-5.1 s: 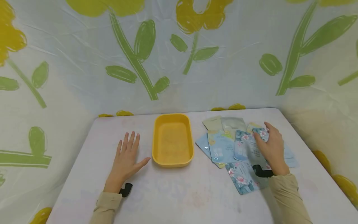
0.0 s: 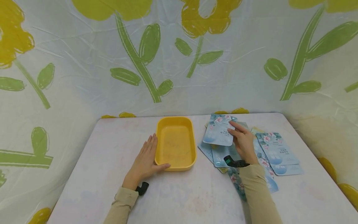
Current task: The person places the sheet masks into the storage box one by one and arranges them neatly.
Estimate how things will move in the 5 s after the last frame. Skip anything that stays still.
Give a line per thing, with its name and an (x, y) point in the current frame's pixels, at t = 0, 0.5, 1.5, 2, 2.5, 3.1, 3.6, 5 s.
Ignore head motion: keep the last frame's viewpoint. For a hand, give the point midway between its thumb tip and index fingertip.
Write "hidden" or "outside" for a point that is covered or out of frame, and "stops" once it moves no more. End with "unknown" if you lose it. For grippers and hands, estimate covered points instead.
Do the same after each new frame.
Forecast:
blue sheet mask packet with pink flowers: (220, 130) (205, 123) (178, 135) (171, 141) (173, 143) stops
right hand: (235, 125) (220, 118) (188, 127) (182, 134) (184, 133) (183, 136) (187, 129) (234, 138)

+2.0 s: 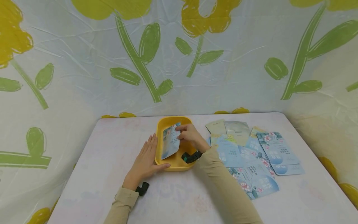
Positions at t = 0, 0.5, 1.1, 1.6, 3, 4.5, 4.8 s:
right hand: (182, 133) (184, 133) (183, 136) (187, 128) (235, 138) stops

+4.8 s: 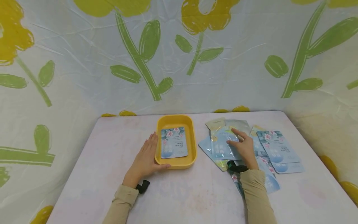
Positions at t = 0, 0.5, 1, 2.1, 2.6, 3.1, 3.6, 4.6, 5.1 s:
blue sheet mask packet with yellow flowers: (226, 143) (224, 142) (223, 137) (203, 124) (189, 124) (180, 130) (172, 138) (172, 142) (172, 142)
right hand: (235, 135) (237, 133) (236, 128) (215, 115) (200, 113) (191, 120) (185, 128) (182, 130) (180, 132)

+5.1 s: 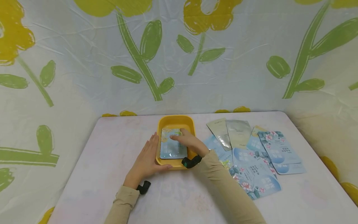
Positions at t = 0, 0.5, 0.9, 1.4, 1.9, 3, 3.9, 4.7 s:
right hand: (181, 133) (183, 132) (184, 129) (192, 122) (217, 117) (277, 128) (289, 144) (285, 144)

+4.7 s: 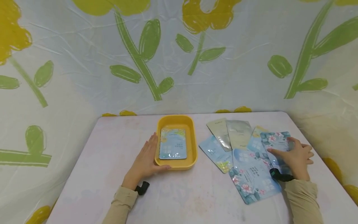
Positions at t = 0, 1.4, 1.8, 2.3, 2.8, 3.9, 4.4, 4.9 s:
blue sheet mask packet with pink flowers: (280, 149) (279, 147) (277, 144) (271, 139) (254, 130) (215, 119) (196, 122) (181, 133)
right hand: (286, 145) (294, 142) (292, 139) (284, 132) (268, 125) (227, 112) (209, 115) (194, 125)

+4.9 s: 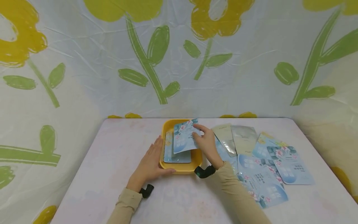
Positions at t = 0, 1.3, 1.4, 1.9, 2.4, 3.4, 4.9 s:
blue sheet mask packet with pink flowers: (186, 136) (177, 146) stops
right hand: (199, 129) (186, 145) (185, 146) (185, 142) (185, 136) (174, 149) (174, 150)

